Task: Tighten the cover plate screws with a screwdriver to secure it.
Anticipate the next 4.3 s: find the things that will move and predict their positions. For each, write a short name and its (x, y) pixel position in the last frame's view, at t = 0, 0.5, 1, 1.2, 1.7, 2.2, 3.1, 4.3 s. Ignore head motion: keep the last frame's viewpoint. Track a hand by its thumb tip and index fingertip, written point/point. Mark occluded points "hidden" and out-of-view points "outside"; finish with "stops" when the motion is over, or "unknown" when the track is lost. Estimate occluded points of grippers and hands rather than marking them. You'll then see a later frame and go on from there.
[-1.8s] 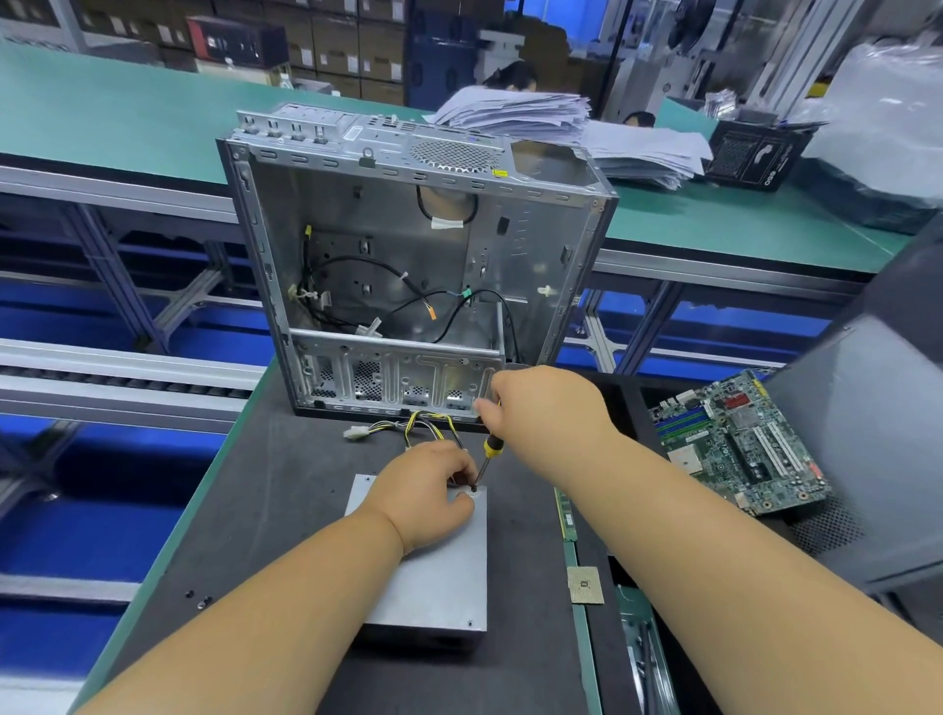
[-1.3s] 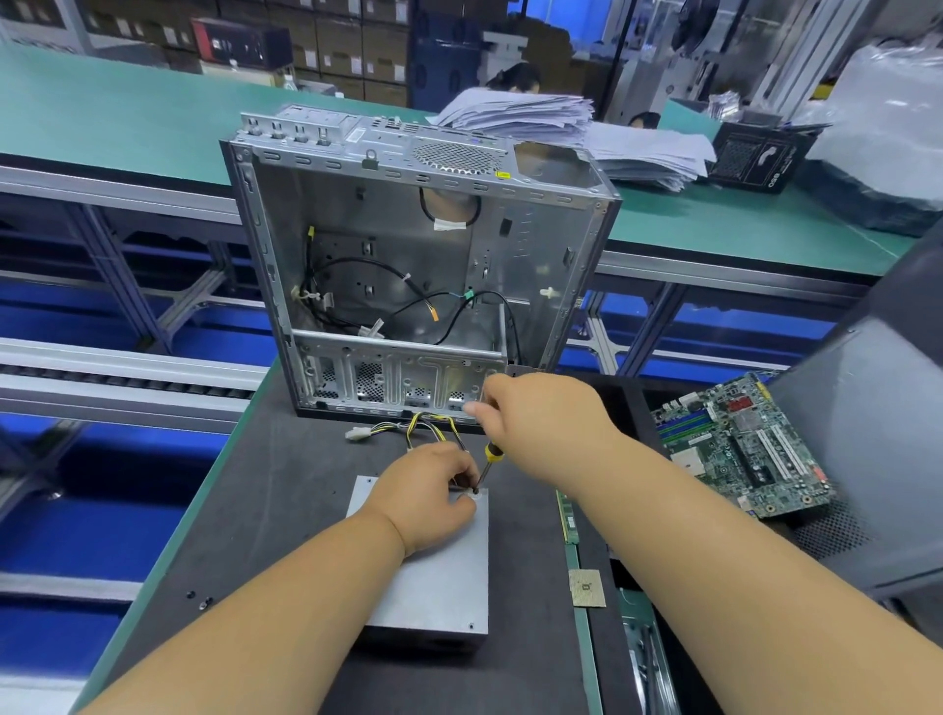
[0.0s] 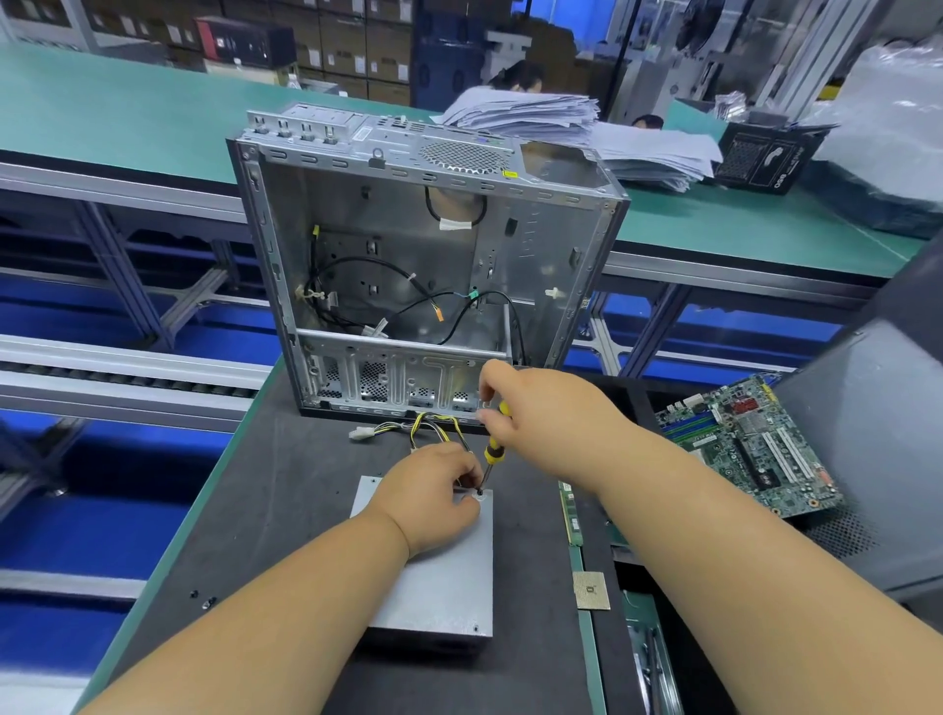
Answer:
yellow and black screwdriver: (495, 447) (495, 445) (496, 447) (492, 453) (491, 452) (493, 451) (393, 444) (270, 483)
left hand: (467, 496)/(477, 486) (467, 495)/(477, 486) (467, 496)/(478, 486) (466, 498)/(477, 488) (468, 497)/(477, 486) (466, 497)/(477, 487) (276, 519)/(298, 505) (178, 592)/(194, 592)
right hand: (479, 404)/(491, 394) (479, 412)/(494, 397) (473, 410)/(499, 403) (489, 409)/(494, 408) (485, 412)/(470, 391) (483, 425)/(500, 417) (423, 425)/(413, 434) (304, 463)/(291, 468)

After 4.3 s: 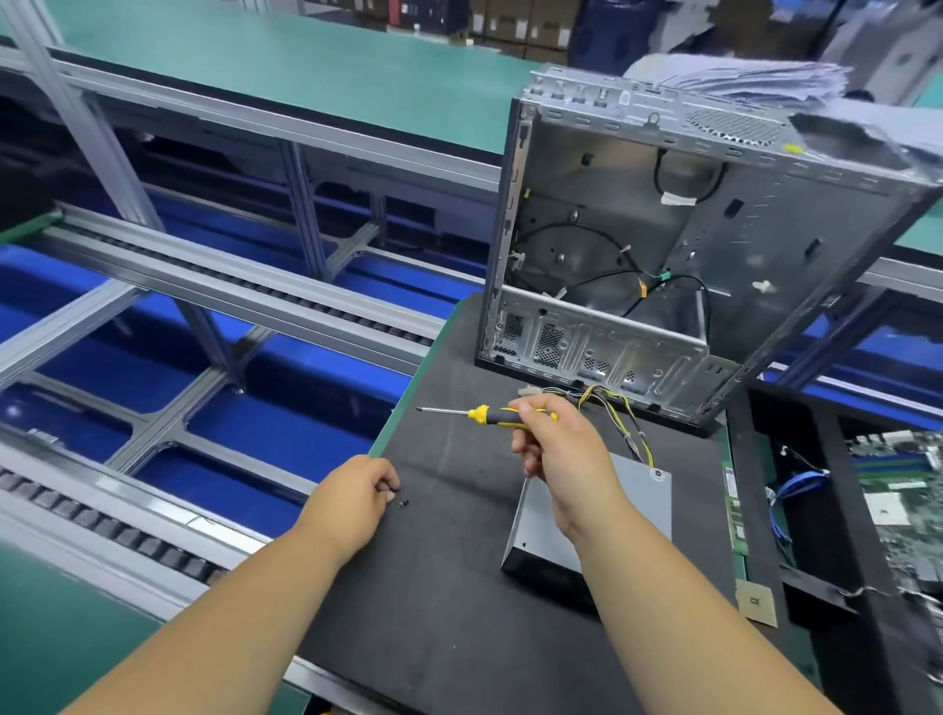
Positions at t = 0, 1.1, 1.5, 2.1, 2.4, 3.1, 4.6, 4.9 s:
yellow and black screwdriver: (489, 416) (636, 393) (625, 383) (616, 394) (609, 392) (596, 392) (580, 399) (577, 395)
small black screw: (395, 492) (534, 394) (537, 393) (558, 436) (559, 435) (556, 437) stops
left hand: (382, 488)/(395, 492) (523, 396)/(537, 393) (529, 393)/(544, 391) (558, 454)/(565, 432) (560, 452)/(562, 432) (559, 452)/(561, 434) (560, 444)/(558, 437) (561, 444)/(558, 439)
right hand: (521, 405)/(508, 407) (678, 378)/(664, 383) (656, 379)/(656, 376) (636, 380)/(633, 378) (620, 376)/(623, 375) (601, 373)/(603, 369) (567, 345)/(595, 358) (564, 357)/(569, 334)

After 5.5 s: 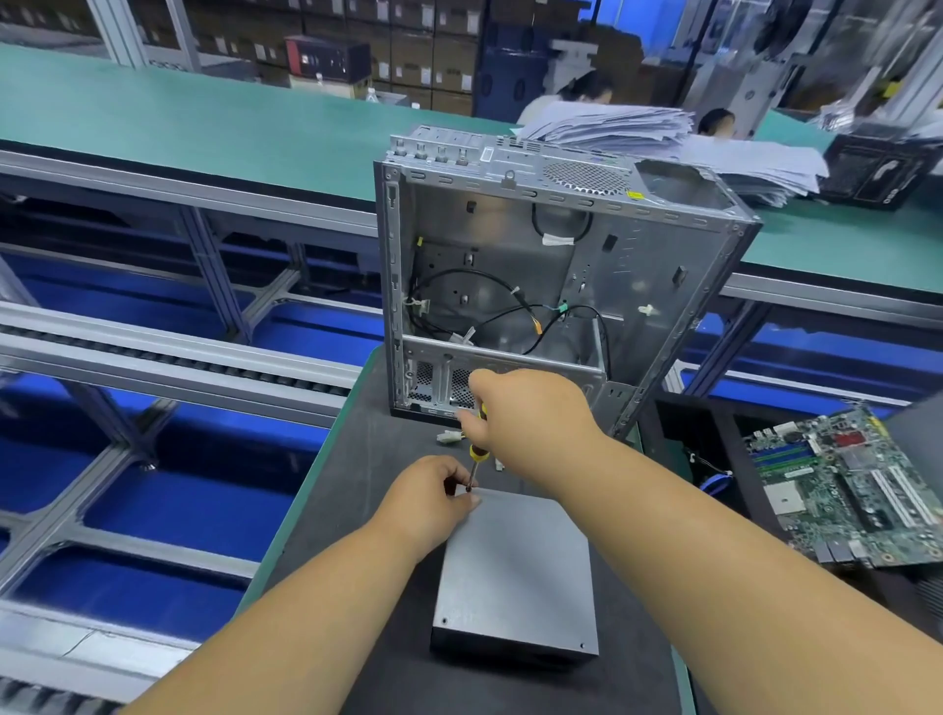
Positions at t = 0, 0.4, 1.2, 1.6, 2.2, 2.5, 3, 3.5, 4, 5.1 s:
right hand: (458, 405)/(487, 400) (457, 402)/(474, 402) (464, 410)/(445, 382) (473, 406)/(458, 364) (461, 405)/(481, 402) (468, 395)/(463, 397) (460, 398)/(510, 409) (471, 398)/(496, 410) (462, 414)/(494, 410) (468, 410)/(475, 392)

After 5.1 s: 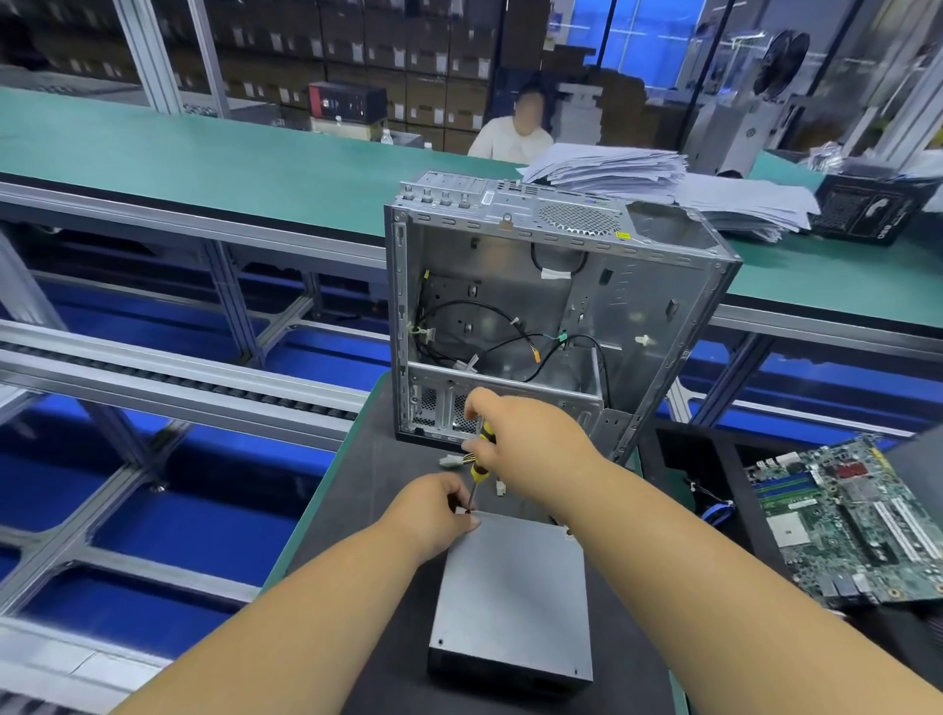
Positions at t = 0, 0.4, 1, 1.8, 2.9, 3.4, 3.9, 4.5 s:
yellow and black screwdriver: (480, 467) (481, 467) (483, 471) (471, 473) (412, 491) (461, 469) (574, 505) (671, 527)
small black screw: hidden hidden hidden hidden (321, 610) (351, 515) (474, 515) (553, 529)
left hand: (478, 519)/(470, 513) (478, 519)/(469, 512) (477, 517)/(469, 513) (477, 515)/(468, 512) (318, 605)/(310, 607) (350, 519)/(351, 517) (469, 515)/(475, 512) (546, 533)/(553, 530)
right hand: (467, 434)/(474, 417) (479, 433)/(475, 421) (488, 428)/(499, 418) (476, 438)/(487, 429) (424, 478)/(420, 478) (485, 447)/(479, 453) (594, 484)/(594, 490) (697, 503)/(699, 517)

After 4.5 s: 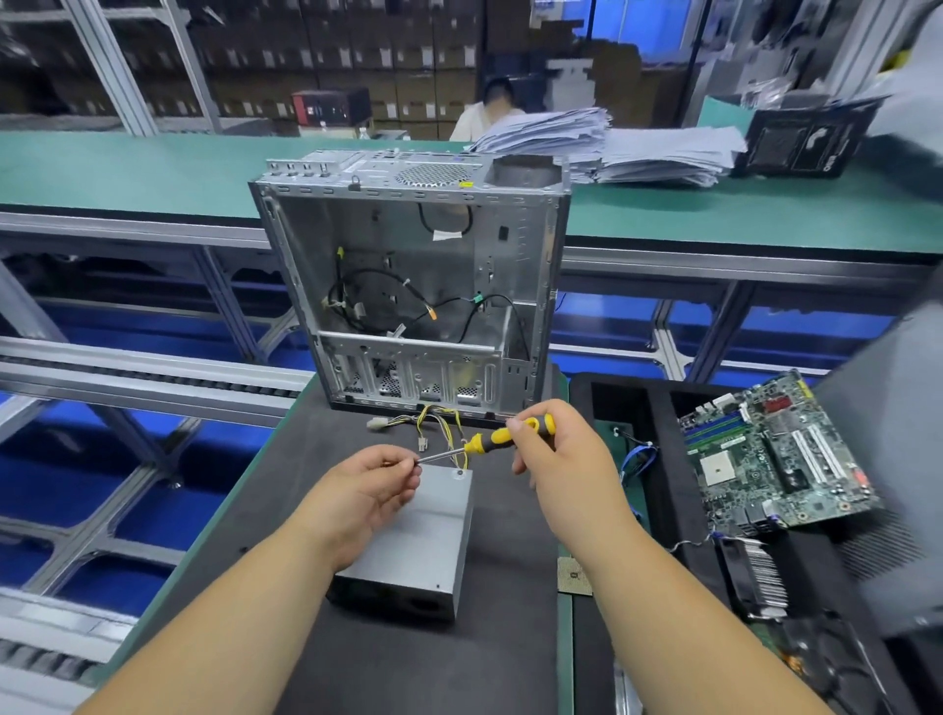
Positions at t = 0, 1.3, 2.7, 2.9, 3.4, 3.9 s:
yellow and black screwdriver: (489, 441) (446, 544) (428, 557) (411, 550) (420, 548) (420, 554)
small black screw: (417, 461) (434, 583) stops
left hand: (411, 465)/(416, 461) (419, 598)/(438, 579) (431, 602)/(435, 584) (433, 601)/(432, 585) stops
right hand: (516, 419)/(513, 429) (459, 511)/(470, 518) (441, 484)/(461, 519) (419, 509)/(420, 496) (428, 496)/(435, 489) (432, 506)/(439, 495)

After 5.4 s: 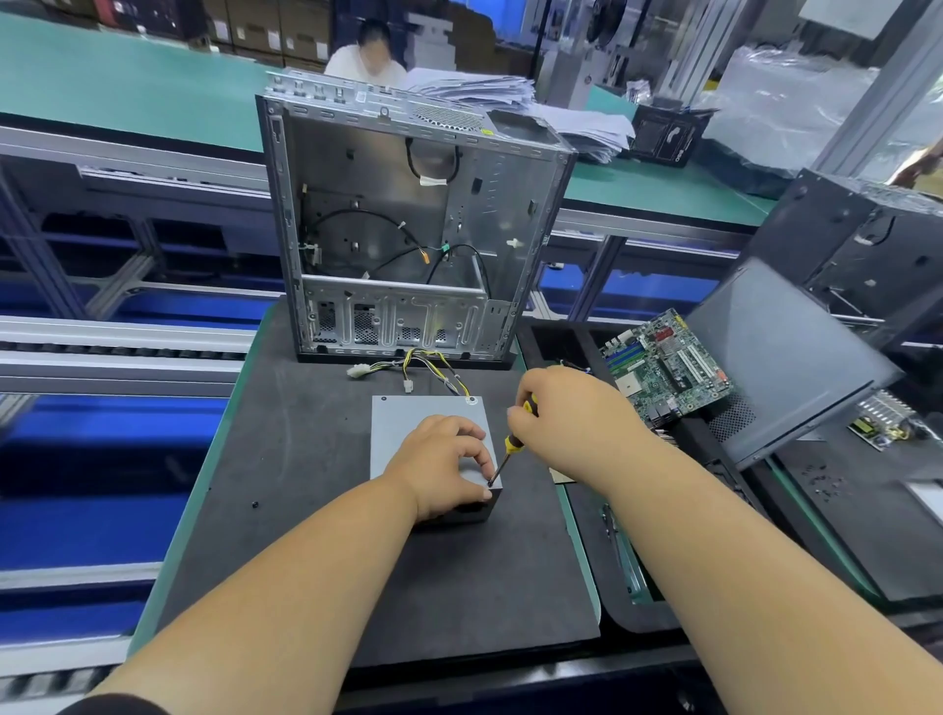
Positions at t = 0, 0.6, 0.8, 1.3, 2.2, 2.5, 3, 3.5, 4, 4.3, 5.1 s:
right hand: (515, 401)/(522, 407) (512, 414)/(505, 385) (497, 407)/(511, 390) (501, 408)/(540, 411) (497, 399)/(521, 404) (500, 392)/(512, 383) (498, 397)/(511, 396) (510, 405)/(504, 387) (496, 398)/(508, 396) (503, 399)/(504, 388) (490, 395)/(524, 413)

